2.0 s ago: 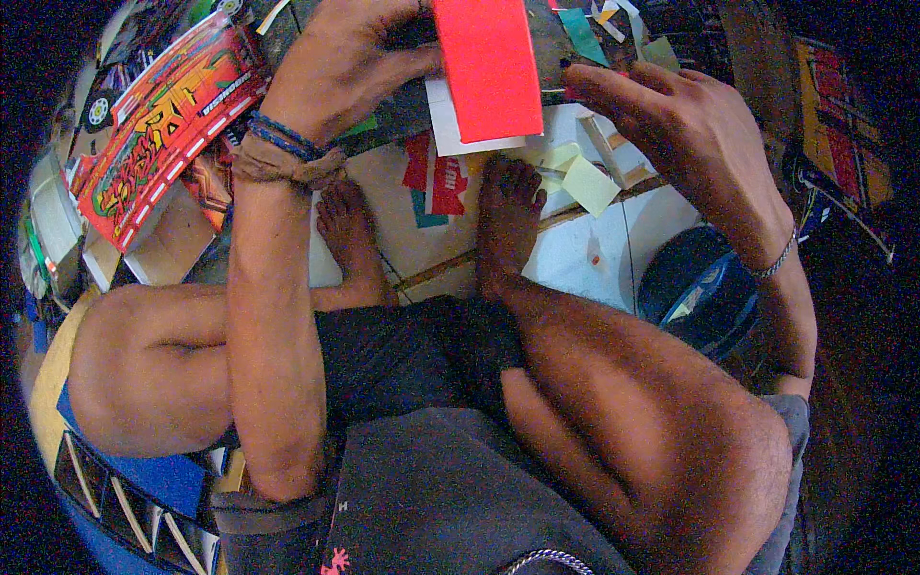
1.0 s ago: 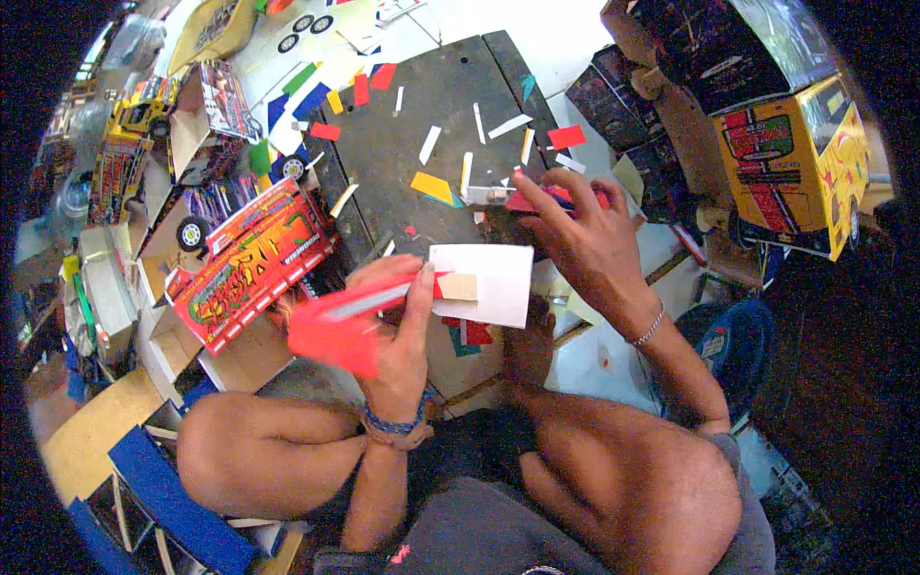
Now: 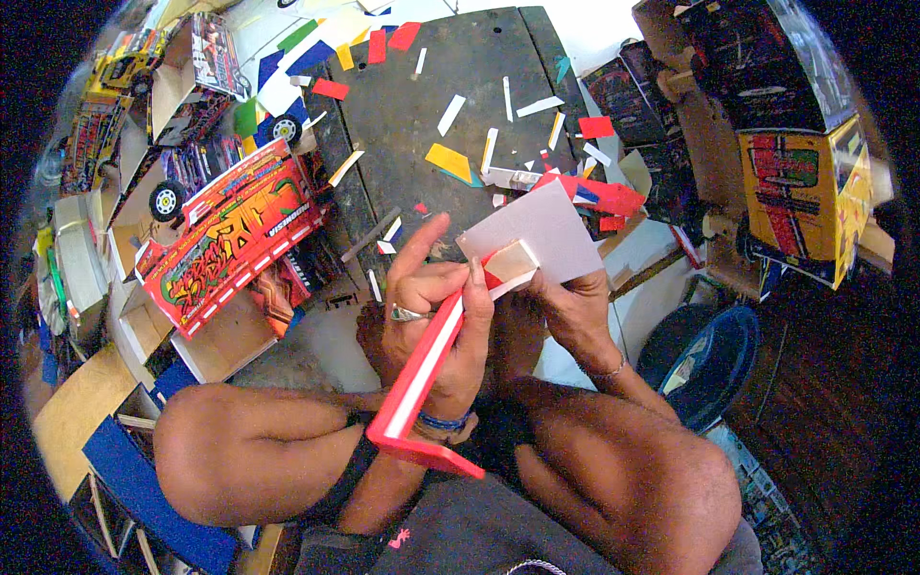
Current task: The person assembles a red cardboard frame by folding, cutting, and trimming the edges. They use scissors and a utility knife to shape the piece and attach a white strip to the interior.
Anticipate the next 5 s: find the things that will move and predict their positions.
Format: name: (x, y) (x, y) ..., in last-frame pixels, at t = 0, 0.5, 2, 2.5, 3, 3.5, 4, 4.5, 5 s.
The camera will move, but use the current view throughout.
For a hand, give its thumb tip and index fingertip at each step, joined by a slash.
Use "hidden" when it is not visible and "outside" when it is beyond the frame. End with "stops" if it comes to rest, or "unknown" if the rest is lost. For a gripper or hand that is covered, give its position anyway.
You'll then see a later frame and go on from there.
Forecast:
red cardboard frame with white strip: (436, 352) (523, 352) (517, 377) (536, 364) (525, 361) (535, 350) (561, 343) (486, 220) (434, 214)
left hand: (482, 275)/(462, 276) (525, 302)/(499, 266) (497, 298)/(489, 282) (495, 290)/(486, 264) (489, 285)/(479, 263) (490, 303)/(500, 273) (518, 320)/(513, 266) (519, 315)/(504, 278) (485, 293)/(465, 259)
right hand: (519, 272)/(513, 259) (516, 248)/(507, 239) (515, 316)/(511, 290) (509, 318)/(500, 286) (505, 311)/(495, 296) (523, 298)/(511, 295) (540, 285)/(518, 274) (535, 299)/(517, 287) (510, 309)/(507, 281)

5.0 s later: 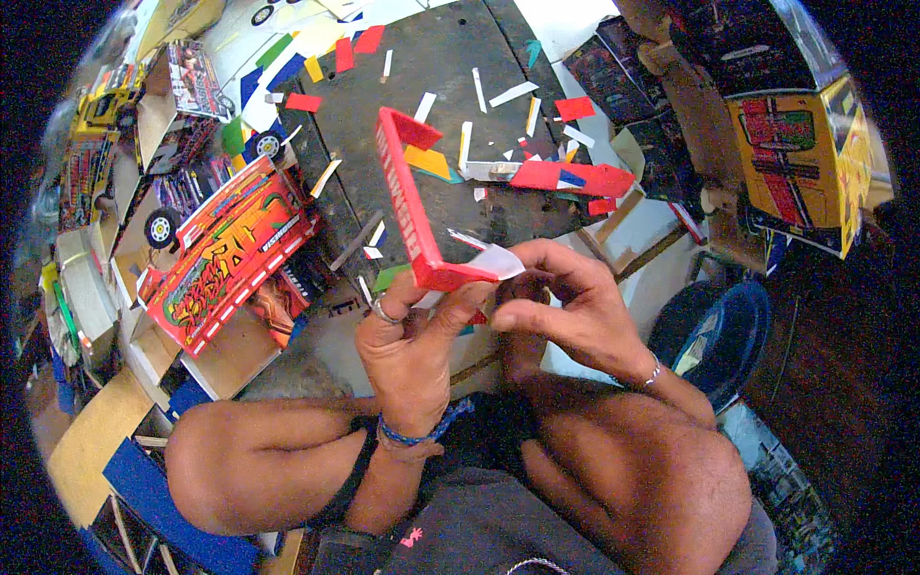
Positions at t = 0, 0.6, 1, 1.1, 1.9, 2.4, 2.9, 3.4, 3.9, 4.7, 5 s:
red cardboard frame with white strip: (413, 216) (350, 226) (334, 226) (328, 225) (245, 276) (244, 276) (244, 280) (273, 258) (296, 236) (323, 231) (321, 223)
red utility knife: (549, 175) (549, 175) (533, 171) (540, 169) (475, 323) (477, 314) (480, 311) (517, 306) (493, 317) (500, 312) (504, 304)
left hand: (471, 290)/(448, 258) (425, 293)/(390, 268) (398, 302)/(359, 265) (396, 305)/(355, 265) (372, 325)/(333, 298) (379, 322)/(339, 298) (378, 327)/(335, 295) (359, 329)/(304, 286) (371, 335)/(310, 286) (364, 341)/(334, 282) (370, 324)/(330, 269)
right hand: (498, 305)/(494, 276) (511, 252)/(513, 181) (542, 190)/(550, 153) (545, 194)/(556, 153) (485, 361)/(455, 274) (485, 359)/(462, 269) (488, 346)/(464, 266) (526, 341)/(499, 267) (503, 354)/(468, 271) (508, 346)/(474, 271) (522, 344)/(485, 268)

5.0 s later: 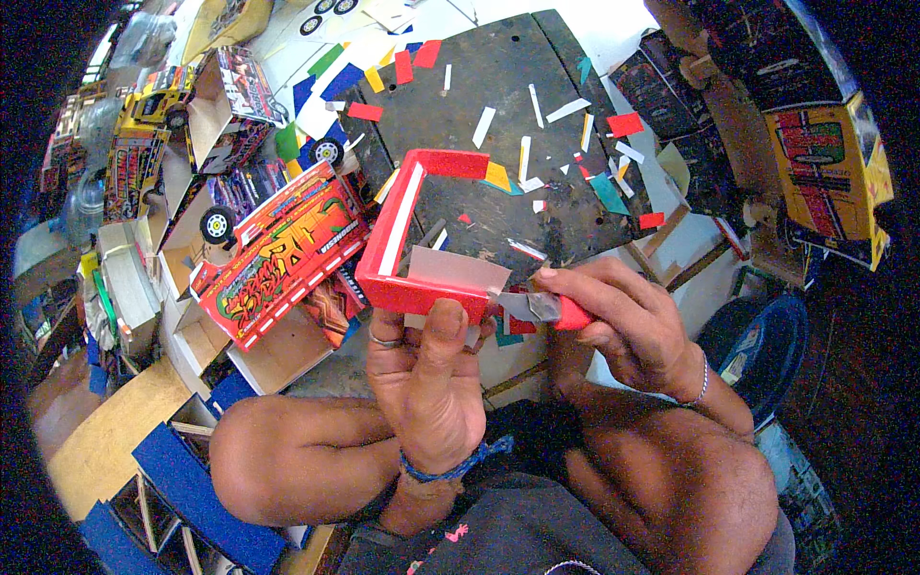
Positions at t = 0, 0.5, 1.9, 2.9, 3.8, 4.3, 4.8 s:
red cardboard frame with white strip: (397, 227) (395, 230) (378, 240) (379, 242) (395, 238) (392, 244) (403, 250)
red utility knife: (563, 310) (560, 332) (545, 326) (545, 325) (545, 330) (575, 319) (545, 336)
left hand: (440, 324)/(402, 271) (422, 298)/(417, 269) (433, 304)/(413, 270) (436, 306)/(417, 274) (433, 304)/(423, 264) (423, 296)/(416, 261) (428, 303)/(425, 262)
right hand: (579, 348)/(545, 277) (574, 357)/(545, 293) (556, 353)/(532, 290) (554, 345)/(532, 290) (552, 361)/(530, 292) (579, 345)/(560, 285) (555, 356)/(530, 303)

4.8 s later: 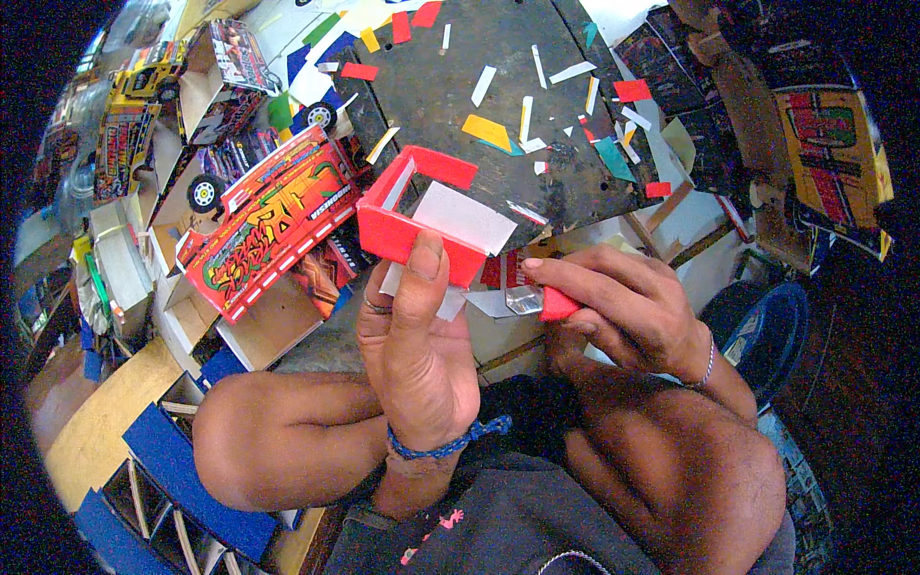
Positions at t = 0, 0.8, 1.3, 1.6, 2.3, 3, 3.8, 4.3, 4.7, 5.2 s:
red cardboard frame with white strip: (394, 201) (407, 199) (397, 192) (449, 171) (435, 167) (352, 218) (392, 379) (483, 348) (563, 348) (588, 328)
red utility knife: (548, 302) (549, 299) (593, 256) (632, 212) (606, 215) (613, 225) (584, 230) (613, 209) (611, 200) (622, 190)
left hand: (420, 259)/(418, 216) (426, 261)/(427, 215) (422, 254)/(411, 210) (518, 247)/(481, 204) (484, 240)/(457, 204) (503, 267)/(473, 243) (508, 274)/(505, 264) (522, 274)/(510, 248) (527, 274)/(533, 251) (501, 289)/(479, 259)
right hand: (558, 324)/(532, 265) (563, 324)/(533, 261) (609, 279)/(576, 222) (601, 247)/(593, 203) (585, 236)/(573, 204) (558, 280)/(549, 256) (536, 314)/(507, 238) (554, 266)/(542, 229) (562, 237)/(546, 244) (571, 218)/(550, 228)

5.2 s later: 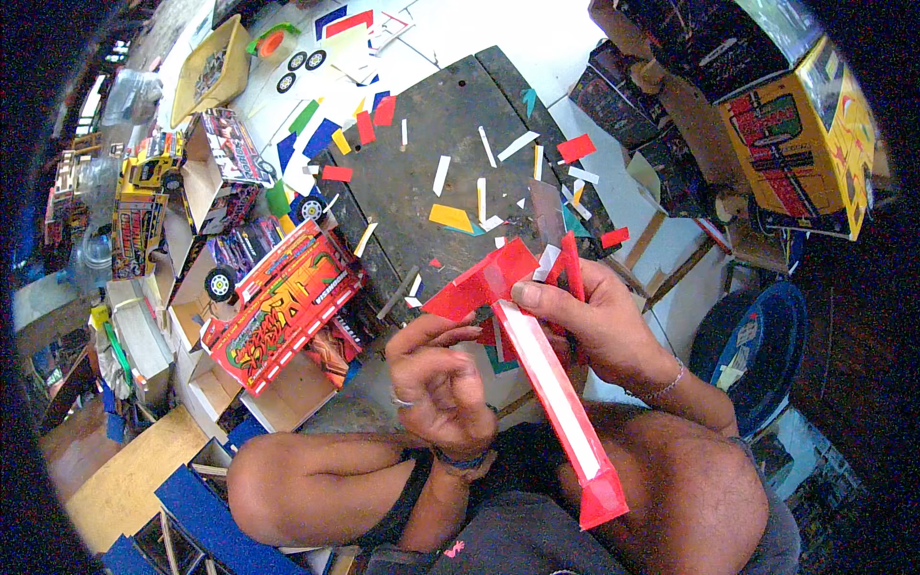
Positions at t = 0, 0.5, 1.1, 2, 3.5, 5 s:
red cardboard frame with white strip: (546, 381) (528, 401) (480, 435) (481, 449) (465, 452) (454, 450)
red utility knife: (563, 256) (552, 275) (544, 341) (538, 344) (541, 341) (555, 337)
left hand: (469, 358)/(446, 337) (477, 320)/(461, 296) (461, 338)/(456, 312) (476, 357)/(473, 314) (476, 346)/(479, 314) (455, 347)/(467, 318)
right hand: (518, 292)/(507, 300) (510, 308)/(502, 306) (540, 377)/(521, 310) (538, 374)/(515, 308) (541, 370)/(518, 304) (551, 371)/(530, 302)

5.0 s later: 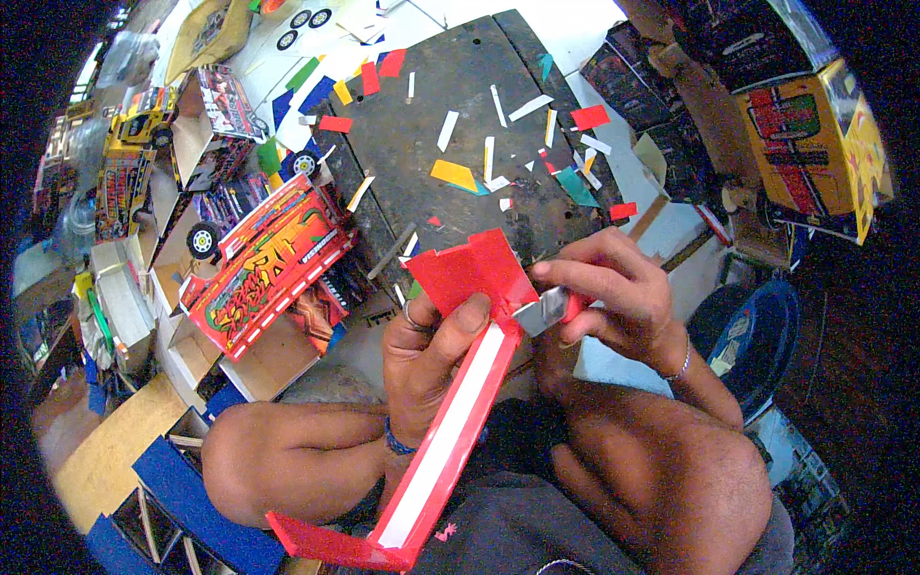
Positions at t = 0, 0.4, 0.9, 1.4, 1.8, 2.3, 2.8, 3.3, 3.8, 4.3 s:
red cardboard frame with white strip: (448, 424) (456, 430) (454, 434) (454, 432) (452, 430) (458, 431) (459, 429) (463, 427) (465, 434) (474, 432)
red utility knife: (561, 306) (545, 308) (545, 309) (552, 301) (555, 292) (562, 283) (560, 274) (564, 275) (567, 276) (572, 276)
left hand: (455, 310)/(469, 279) (482, 315)/(492, 282) (487, 315)/(500, 282) (488, 322)/(503, 280) (485, 318)/(504, 280) (489, 319)/(503, 289) (481, 312)/(487, 280) (493, 313)/(505, 277) (497, 317)/(510, 285) (506, 317)/(514, 285)
right hand: (554, 343)/(537, 268) (539, 348)/(521, 266) (536, 347)/(518, 266) (541, 340)/(524, 261) (541, 333)/(525, 252) (543, 327)/(531, 246) (547, 327)/(536, 235) (540, 323)/(529, 241) (541, 322)/(531, 237) (556, 328)/(541, 238)

